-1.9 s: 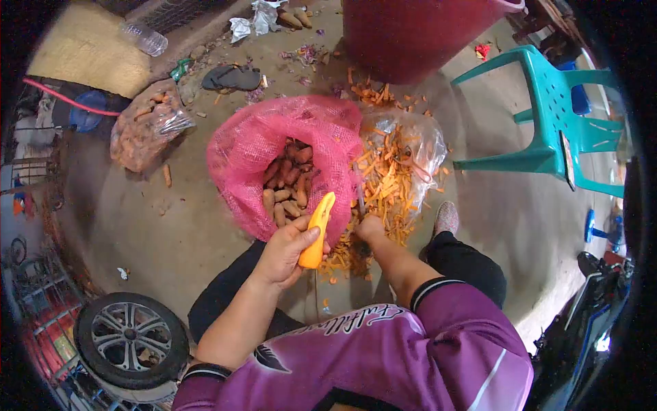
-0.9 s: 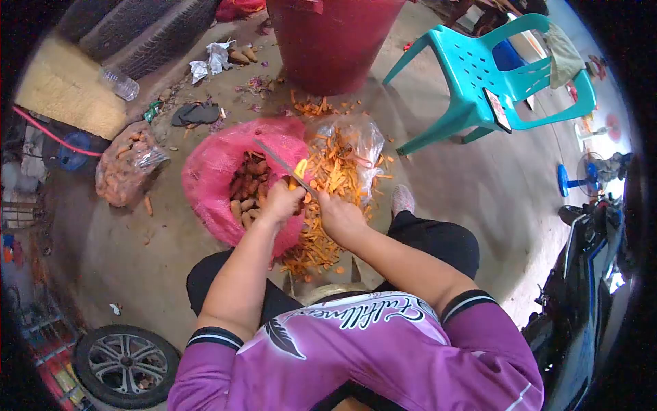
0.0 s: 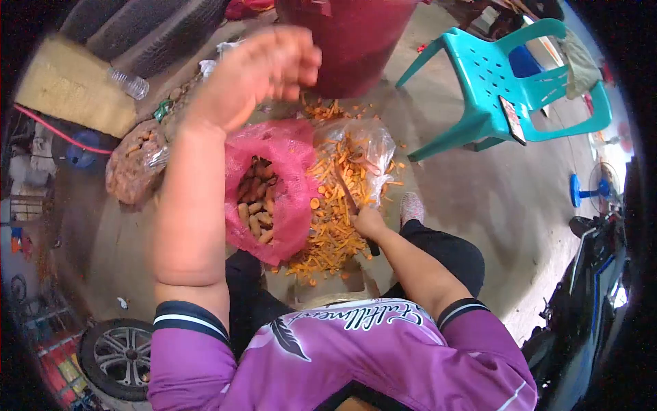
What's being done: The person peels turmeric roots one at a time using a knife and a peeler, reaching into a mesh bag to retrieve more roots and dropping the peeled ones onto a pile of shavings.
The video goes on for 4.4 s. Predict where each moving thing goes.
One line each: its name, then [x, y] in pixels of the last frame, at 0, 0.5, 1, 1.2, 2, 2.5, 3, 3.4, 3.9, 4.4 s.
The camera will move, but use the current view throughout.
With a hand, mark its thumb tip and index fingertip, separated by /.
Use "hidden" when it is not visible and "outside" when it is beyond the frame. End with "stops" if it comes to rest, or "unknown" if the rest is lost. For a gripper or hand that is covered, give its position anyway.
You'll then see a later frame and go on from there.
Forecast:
large knife with black handle: [353, 208] [330, 192] stops
pink Y-shaped peeler: [372, 165] [372, 165] [362, 156] [353, 156] [368, 177] [340, 165] [336, 176] [366, 143] [357, 154] [340, 173]
short orange root: hidden hidden [269, 194] [272, 197] [329, 193] [324, 196] [320, 188] [332, 199] [333, 207] [320, 190]
left hand: [290, 44]/[306, 46] [265, 199]/[260, 196] [274, 191]/[264, 197] [275, 199]/[269, 199] [313, 176]/[339, 183] [314, 173]/[334, 174] [308, 173]/[328, 176] [322, 181]/[338, 187] [324, 188]/[339, 196] [312, 177]/[329, 181]
right hand: [352, 219]/[360, 213] [337, 187]/[342, 185] [367, 172]/[370, 162] [352, 165]/[353, 155] [371, 144]/[371, 151] [337, 139]/[340, 148] [328, 152]/[332, 161] [367, 119]/[368, 126] [356, 129]/[359, 135] [333, 151]/[336, 159]

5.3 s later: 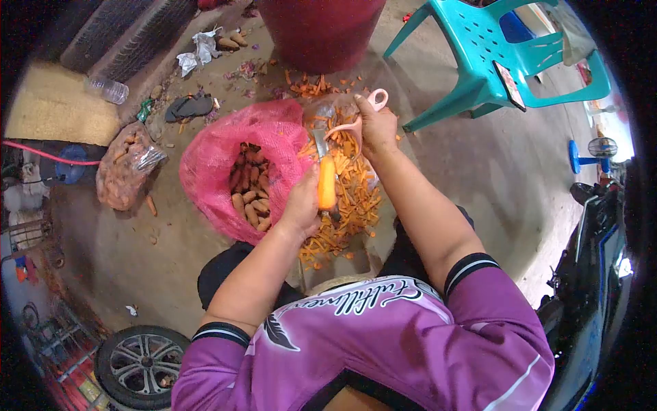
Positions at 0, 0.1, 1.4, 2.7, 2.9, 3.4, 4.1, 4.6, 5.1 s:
pink Y-shaped peeler: [358, 121] [348, 131] [346, 140] [338, 153] [359, 126] [333, 153] [353, 133] [348, 141] [367, 133]
short orange root: [326, 183] [321, 183] [316, 177] [324, 178] [338, 190] [319, 178] [328, 190] [325, 193] [325, 196]
left hand: [314, 167]/[332, 171] [310, 163]/[326, 161] [305, 161]/[325, 163] [314, 160]/[334, 165] [325, 171]/[344, 178] [307, 166]/[328, 169] [316, 170]/[334, 175] [315, 166]/[334, 175] [325, 185]/[329, 182]
right hand: [359, 97]/[360, 101] [345, 104]/[348, 108] [338, 115]/[341, 121] [323, 133]/[327, 137] [353, 107]/[357, 110] [325, 132]/[329, 134] [348, 110]/[350, 114] [341, 115]/[345, 114] [368, 110]/[370, 115]

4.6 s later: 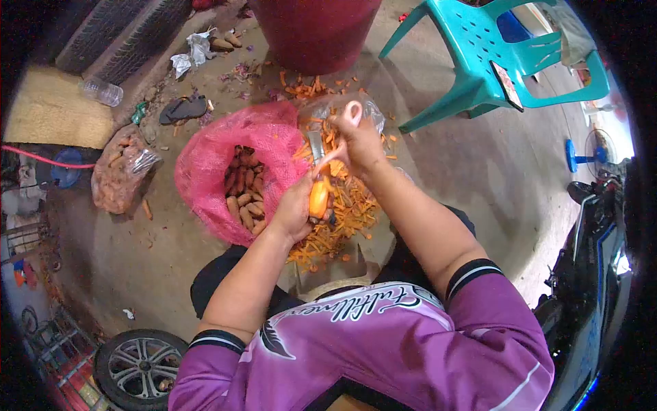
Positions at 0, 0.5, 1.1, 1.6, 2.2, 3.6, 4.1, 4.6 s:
large knife with black handle: [321, 166] [321, 166] [316, 162] [308, 149] [314, 183] [282, 163] [304, 144] [295, 180]
pink Y-shaped peeler: [342, 145] [362, 136] [346, 135] stops
short orange root: [319, 198] [320, 200] [264, 189] [289, 189] [314, 206] [289, 185] [301, 170] [300, 205]
left hand: [308, 171]/[328, 180] [319, 190]/[323, 186] [270, 191]/[273, 190] [297, 198]/[298, 179] [313, 217]/[325, 203] [275, 157]/[292, 154] [308, 182]/[300, 159] [317, 227]/[311, 192]
right hand: [335, 119]/[339, 117] [363, 112]/[365, 117] [320, 186]/[331, 172] [322, 173]/[333, 159] [328, 219]/[323, 181] [291, 192]/[312, 169] [309, 174]/[324, 162] [313, 218]/[316, 180]

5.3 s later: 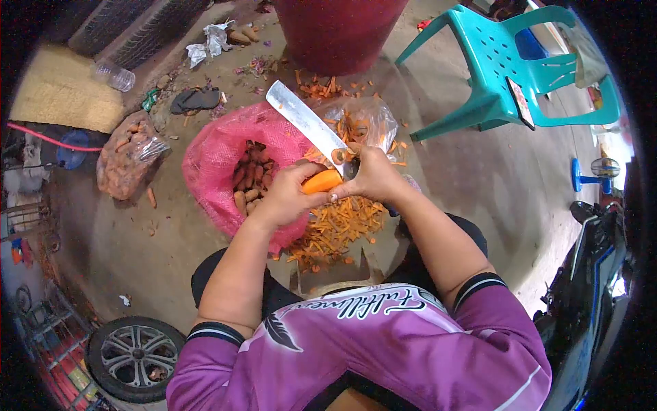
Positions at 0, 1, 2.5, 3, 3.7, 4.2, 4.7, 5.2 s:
large knife with black handle: [334, 151] [320, 168] [345, 138] [354, 154] [351, 170] [340, 176] stops
short orange root: [321, 182] [311, 190] [325, 172] [298, 61] hidden hidden hidden hidden
long tapered orange root: hidden hidden hidden hidden hidden [236, 194] [250, 193] [293, 182]
left hand: [331, 197]/[326, 175] [327, 200]/[323, 170] [327, 176]/[330, 165] [297, 47]/[300, 49] [249, 188]/[246, 196] [245, 200]/[241, 192] [255, 185]/[242, 185] [284, 184]/[293, 179]
right hand: [332, 198]/[339, 155] [327, 193]/[337, 173] [340, 148]/[342, 163] [359, 156]/[373, 180] [343, 169]/[353, 175] [343, 160]/[357, 157] [359, 151]/[365, 150] [359, 167]/[358, 160]

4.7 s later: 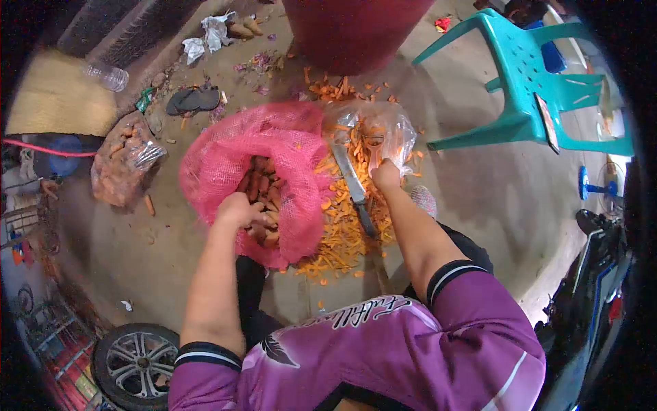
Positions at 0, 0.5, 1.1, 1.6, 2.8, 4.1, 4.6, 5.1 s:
pink Y-shaped peeler: [375, 151] [375, 151] [379, 146] [425, 224] [432, 148] [388, 207] [386, 220] [411, 187]
long tapered orange root: [257, 219] [312, 229] [310, 215] [352, 246] [398, 238] [367, 236] [361, 240] [367, 230]
left hand: [263, 212]/[247, 210] [303, 240]/[311, 224] [319, 221]/[320, 208] [356, 238]/[365, 237] [389, 223]/[409, 239] [364, 217]/[383, 220] [359, 215]/[378, 217] [358, 214]/[375, 222]
right hand: [376, 166]/[382, 165] [374, 182]/[373, 174] [373, 161]/[379, 153] [460, 206]/[450, 202] [430, 140]/[431, 144] [384, 206]/[388, 210] [379, 226]/[383, 226] [409, 185]/[410, 185]

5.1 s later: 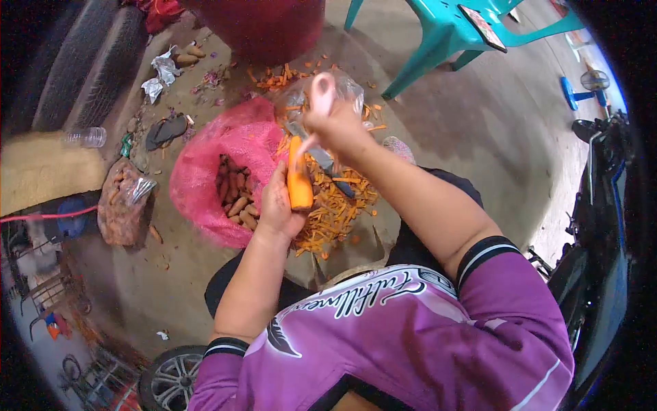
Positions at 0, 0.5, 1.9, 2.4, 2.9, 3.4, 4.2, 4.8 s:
pink Y-shaped peeler: [318, 121] [323, 120] [299, 160] [306, 141] [318, 123] [326, 111] [331, 108] [325, 113]
long tapered orange root: [299, 175] [301, 182] [303, 191] [296, 183] [293, 182] [314, 191] [302, 186] [295, 186]
left hand: [281, 162]/[301, 164] [285, 160]/[309, 162] [285, 164]/[308, 162] [285, 167]/[305, 166] [276, 165]/[303, 167] [297, 173]/[325, 179] [288, 171]/[307, 170] [280, 167]/[303, 168]
right hand: [305, 118]/[311, 119] [308, 111]/[314, 113] [282, 162]/[292, 161] [288, 143]/[298, 143] [300, 117]/[308, 120] [312, 110]/[320, 110] [318, 102]/[323, 101] [306, 107]/[313, 109]

